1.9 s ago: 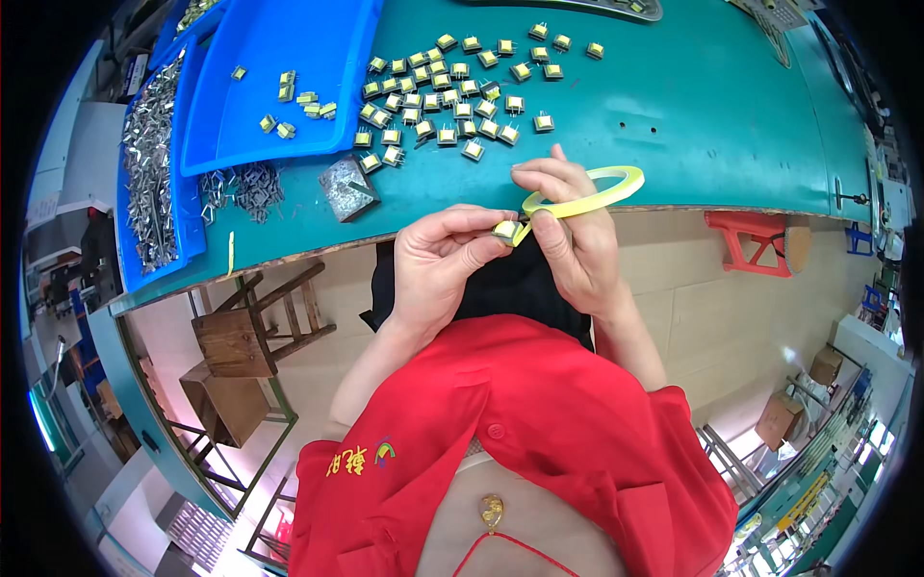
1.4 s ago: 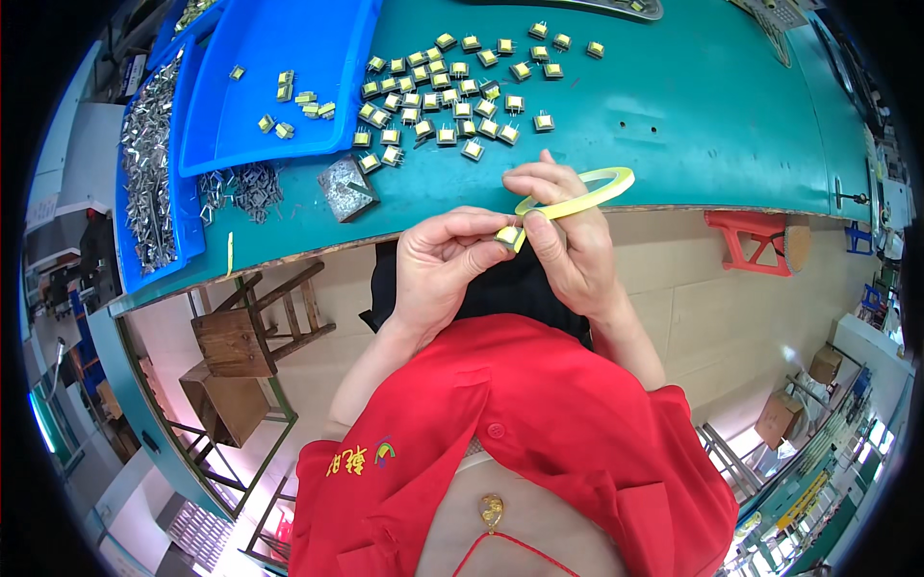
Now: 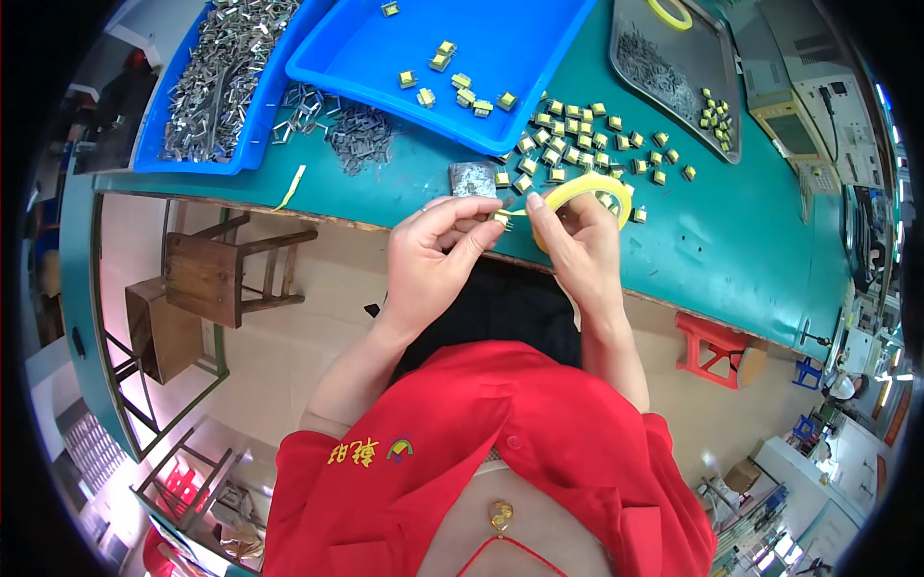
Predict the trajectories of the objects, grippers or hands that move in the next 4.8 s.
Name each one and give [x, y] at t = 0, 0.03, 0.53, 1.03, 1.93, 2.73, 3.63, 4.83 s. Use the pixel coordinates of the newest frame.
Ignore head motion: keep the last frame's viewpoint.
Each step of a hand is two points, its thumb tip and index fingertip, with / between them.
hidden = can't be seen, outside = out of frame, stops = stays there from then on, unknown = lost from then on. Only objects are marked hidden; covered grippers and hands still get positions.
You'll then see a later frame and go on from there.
yellow tape roll: [585, 211] [584, 210] [578, 196] [615, 229] [668, 315] [685, 307] [697, 293] [670, 307]
small yellow and black transformer: [501, 219] [500, 219] [498, 212] [483, 163] [455, 76] stops
small yellow and black transformer: [640, 215] [640, 215] [640, 215] [640, 215] [640, 215] [640, 215] [640, 235] [619, 298]
left hand: [494, 229]/[497, 206] [494, 227]/[496, 204] [487, 216]/[491, 194] [434, 94]/[437, 63] [621, 316]/[621, 312] [641, 305]/[637, 301] [630, 242]/[644, 226] [606, 304]/[621, 287]
right hand: [532, 202]/[534, 210] [531, 200]/[533, 209] [528, 186]/[530, 195] [585, 225]/[580, 224] [637, 318]/[638, 308] [649, 305]/[654, 303] [675, 280]/[673, 277] [641, 307]/[642, 305]

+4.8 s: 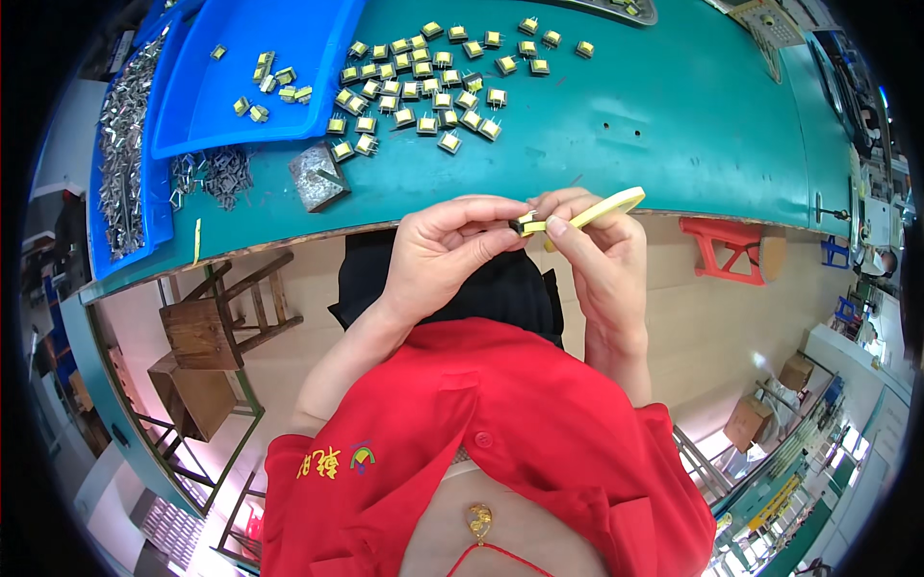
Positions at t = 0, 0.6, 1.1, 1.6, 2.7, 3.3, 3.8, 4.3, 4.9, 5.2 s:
small yellow and black transformer: [523, 224] [526, 223] [525, 225] [529, 225] [525, 227] [529, 228] [524, 227] [517, 246] stops
left hand: [508, 237]/[521, 210] [514, 242]/[524, 209] [514, 240]/[522, 209] [516, 236]/[524, 211] [511, 237]/[523, 212] [519, 238]/[526, 214] [513, 235]/[522, 210] [501, 250]/[518, 227] stops

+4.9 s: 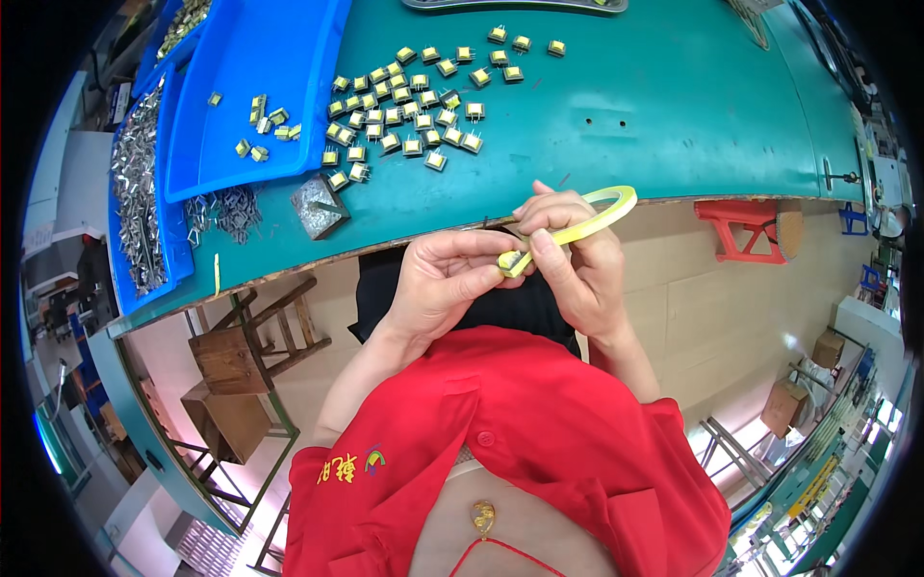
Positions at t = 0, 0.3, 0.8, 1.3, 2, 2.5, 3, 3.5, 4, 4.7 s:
small yellow and black transformer: [511, 263] [511, 257] [512, 240] [511, 243] [513, 263] [510, 248] [504, 239] [507, 245] [510, 251] [500, 250]
left hand: [495, 271]/[509, 242] [493, 265]/[508, 237] [489, 244]/[503, 222] [492, 253]/[500, 226] [497, 270]/[504, 242] [493, 256]/[502, 232] [492, 251]/[497, 221] unknown
right hand: [539, 236]/[529, 228] [533, 235]/[525, 227] [525, 223]/[522, 210] [558, 229]/[532, 205] [541, 235]/[524, 208] [532, 226]/[517, 206] [555, 232]/[526, 205] [528, 233]/[522, 206] [530, 228]/[515, 205] [530, 238]/[517, 202]

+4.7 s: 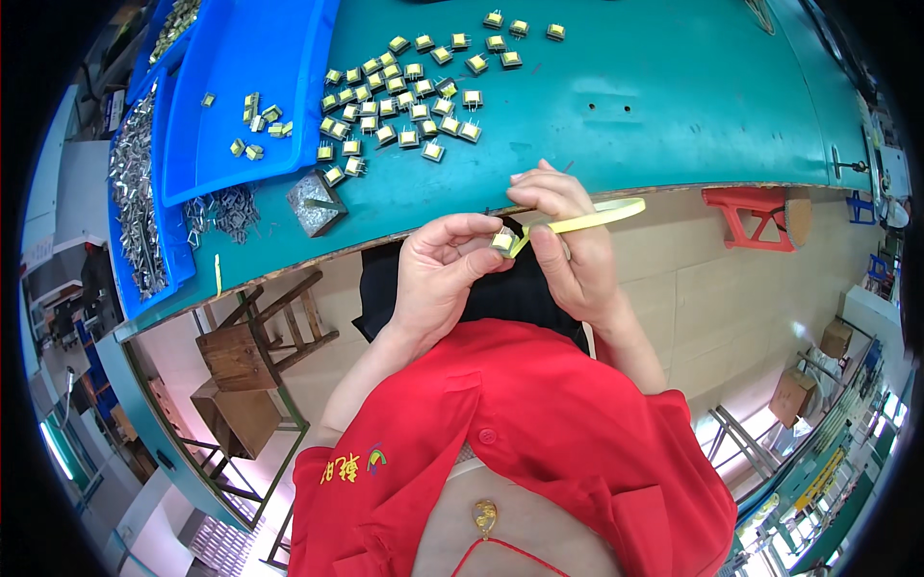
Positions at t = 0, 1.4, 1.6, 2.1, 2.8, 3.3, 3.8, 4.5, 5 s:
yellow tape roll: [588, 216] [579, 207] [574, 206] [571, 205] [570, 215] [585, 214] [583, 215] [576, 212] [570, 210]
right hand: [534, 229]/[519, 192] [532, 231]/[518, 194] [533, 230]/[511, 191] [527, 225]/[508, 193] [553, 223]/[521, 196] [534, 229]/[514, 193] [527, 225]/[510, 196] [526, 232]/[509, 192] [521, 230]/[502, 198]

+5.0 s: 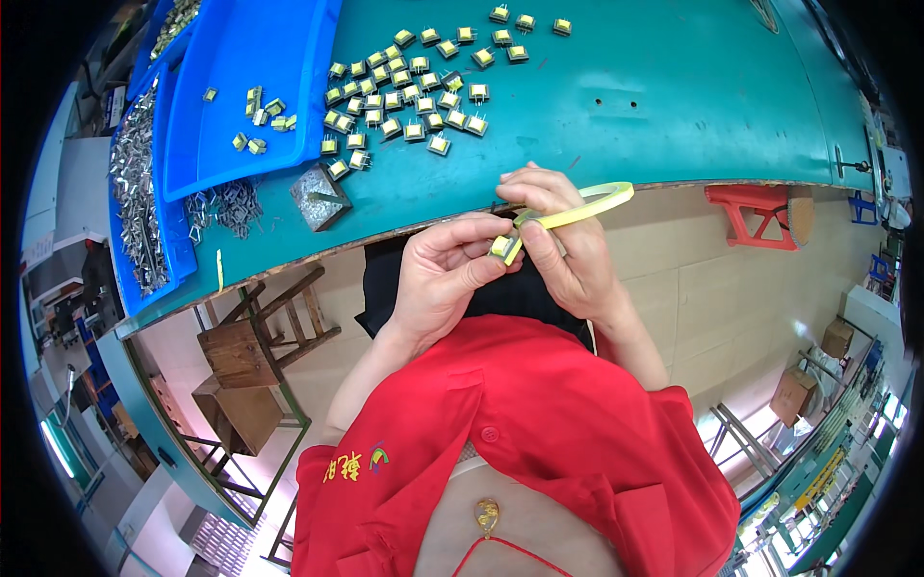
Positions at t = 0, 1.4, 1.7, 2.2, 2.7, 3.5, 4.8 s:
yellow tape roll: [576, 205] [567, 202] [568, 200] [540, 201] [467, 192] [433, 142] [486, 153]
small yellow and black transformer: [504, 248] [506, 247] [503, 237] [470, 237] [384, 239] [359, 199] [248, 142]
left hand: [495, 263]/[502, 221] [493, 259]/[497, 228] [496, 257]/[497, 221] [471, 257]/[456, 221] [380, 261]/[357, 234] [343, 215]/[335, 192] [234, 155]/[218, 145]
right hand: [527, 225]/[508, 192] [529, 230]/[504, 193] [523, 218]/[498, 189] [526, 193]/[487, 181] [409, 212]/[415, 211] [379, 162]/[401, 174] [451, 146]/[444, 162]

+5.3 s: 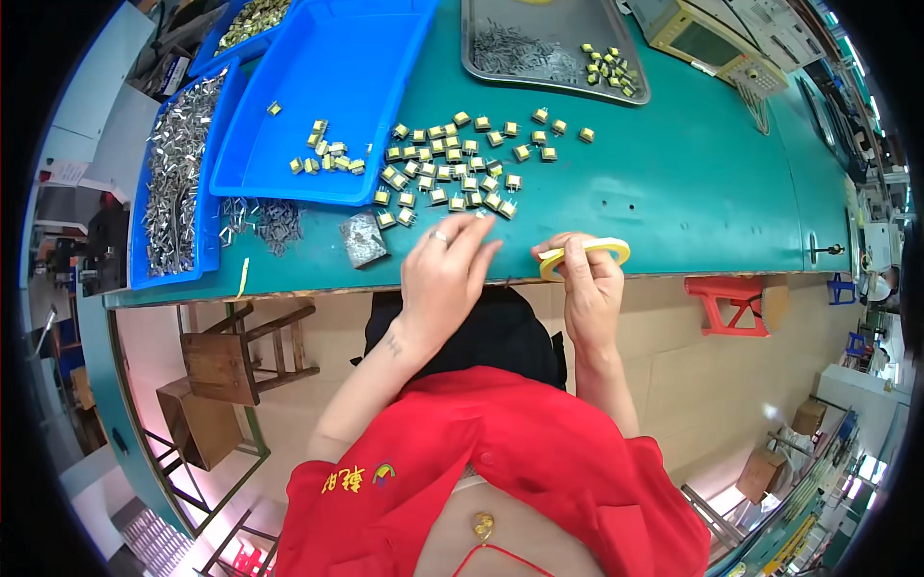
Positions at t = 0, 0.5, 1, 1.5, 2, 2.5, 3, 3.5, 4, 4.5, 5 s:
yellow tape roll: [585, 257] [611, 266] [603, 282] [605, 279] [609, 272] [601, 274] [593, 273] [579, 282] stops
small yellow and black transformer: hidden [512, 246] [510, 288] [485, 293] [496, 288] [508, 282] [513, 282] [513, 282] stops
left hand: [490, 246]/[488, 223] [506, 249]/[509, 231] [529, 286]/[536, 278] [528, 299]/[523, 297] [516, 303]/[524, 266] [515, 299]/[525, 267] [511, 299]/[515, 268] [511, 301]/[516, 272] [511, 304]/[517, 277] [514, 306]/[519, 280] [511, 294]/[517, 278]
right hand: [574, 243]/[553, 250] [602, 248]/[576, 255] [572, 271]/[562, 266] [564, 289]/[554, 270] [573, 262]/[568, 265] [568, 271]/[563, 273] [557, 275]/[555, 278] [541, 287]/[540, 289] stops

